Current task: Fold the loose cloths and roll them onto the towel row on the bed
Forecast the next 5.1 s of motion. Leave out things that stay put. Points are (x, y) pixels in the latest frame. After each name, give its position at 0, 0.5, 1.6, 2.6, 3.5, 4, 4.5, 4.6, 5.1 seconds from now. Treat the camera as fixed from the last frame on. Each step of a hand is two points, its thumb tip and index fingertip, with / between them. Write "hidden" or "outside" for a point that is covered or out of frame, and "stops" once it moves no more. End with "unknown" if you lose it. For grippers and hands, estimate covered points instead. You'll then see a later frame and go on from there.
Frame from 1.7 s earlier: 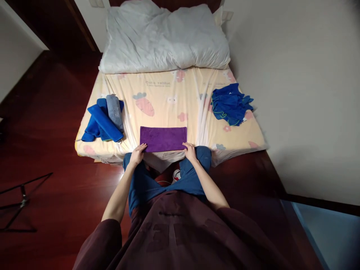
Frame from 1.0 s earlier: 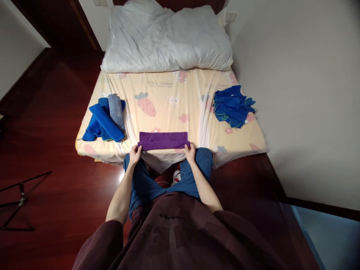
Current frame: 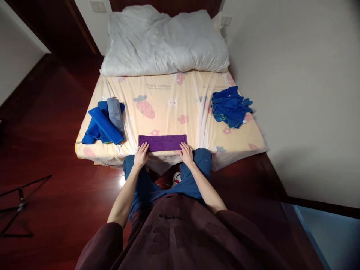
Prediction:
purple towel: (163, 143) (162, 145) (162, 143) (162, 143) (160, 141) (151, 128) (129, 118) (127, 119) (126, 119)
left hand: (147, 154)/(150, 144) (144, 154)/(150, 146) (141, 141)/(138, 139) (151, 153)/(151, 146) (148, 139)/(145, 140) (139, 122)/(137, 117) (115, 108)/(115, 104) (113, 109)/(113, 105) (110, 107)/(106, 100)
right hand: (181, 151)/(178, 144) (185, 150)/(179, 145) (183, 140)/(185, 141) (179, 146)/(178, 140) (177, 144)/(174, 139) (165, 142)/(165, 139) (135, 137)/(134, 133) (133, 138)/(132, 134) (132, 140)/(132, 134)

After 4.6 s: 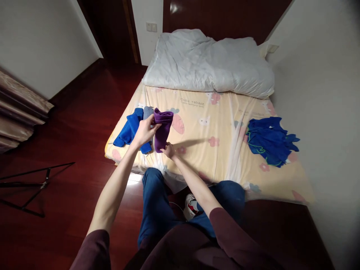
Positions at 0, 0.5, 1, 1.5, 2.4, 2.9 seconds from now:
purple towel: (163, 130) (160, 129) (160, 125) (161, 123) stops
left hand: (162, 124)/(161, 119) (157, 119)/(154, 111) (171, 148)/(176, 145) (160, 146)/(163, 145) (203, 166)/(203, 165) (204, 166)/(203, 167)
right hand: (161, 149)/(161, 145) (159, 150)/(160, 144) (187, 175)/(189, 166) (217, 190)/(214, 184) (261, 143)/(262, 140) (243, 152)/(237, 149)

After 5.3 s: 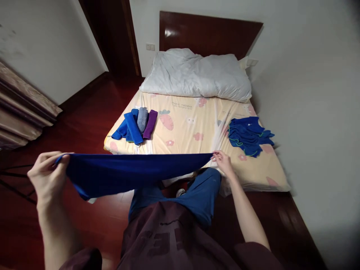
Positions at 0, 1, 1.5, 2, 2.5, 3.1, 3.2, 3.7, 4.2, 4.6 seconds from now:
blue towel: (135, 171) (188, 148) (194, 151) (198, 122) (191, 144) stops
left hand: (69, 157)/(69, 150) (125, 126)/(122, 122) unknown

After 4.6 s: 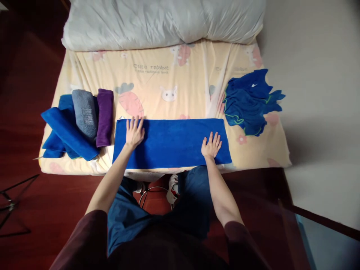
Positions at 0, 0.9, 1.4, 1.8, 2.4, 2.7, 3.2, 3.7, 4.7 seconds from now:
left hand: (142, 128)/(140, 118) (145, 148)/(142, 138) (145, 149)/(142, 137) (145, 149)/(142, 138) (118, 172)/(106, 164) (122, 186)/(113, 176) (125, 193)/(116, 182) (125, 191)/(116, 181) (124, 190)/(115, 180)
right hand: (207, 139)/(212, 132) (199, 137)/(203, 129) (211, 120)/(220, 117) (218, 144)/(218, 136) (209, 197)/(214, 185) (198, 205)/(205, 191) (174, 182)/(174, 174) (170, 178)/(172, 171) (168, 176)/(167, 167)

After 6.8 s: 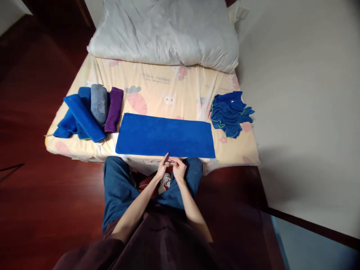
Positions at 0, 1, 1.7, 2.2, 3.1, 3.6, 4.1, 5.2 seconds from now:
blue towel: (166, 137) (163, 136) (156, 124) (137, 111) (145, 179) (153, 166) (155, 109) (154, 135)
left hand: (169, 165)/(169, 153) (171, 154)/(172, 153) (114, 126)/(117, 122) (31, 49)/(28, 31) (83, 187)/(85, 171) (117, 128)/(116, 122) (118, 115)/(116, 107) (129, 155)/(129, 156)
right hand: (174, 161)/(172, 156) (169, 116)/(170, 116) (192, 80)/(196, 82) (208, 74)/(213, 70) (199, 175)/(201, 166) (194, 133)/(198, 129) (188, 124)/(192, 122) (174, 156)/(175, 157)

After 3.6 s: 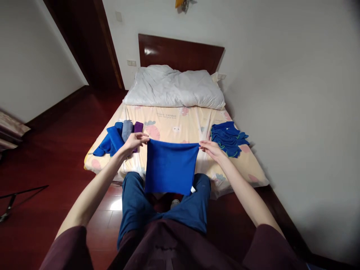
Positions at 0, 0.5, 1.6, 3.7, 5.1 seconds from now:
blue towel: (171, 167) (171, 130) (168, 153) stops
left hand: (151, 138)/(149, 136) (149, 134)/(147, 130) (147, 169)/(147, 171) (153, 138)/(154, 138) (151, 184)/(151, 179)
right hand: (198, 143)/(200, 142) (194, 140)/(196, 139) (184, 172)/(185, 173) (181, 150)/(184, 157) (185, 167)/(187, 169)

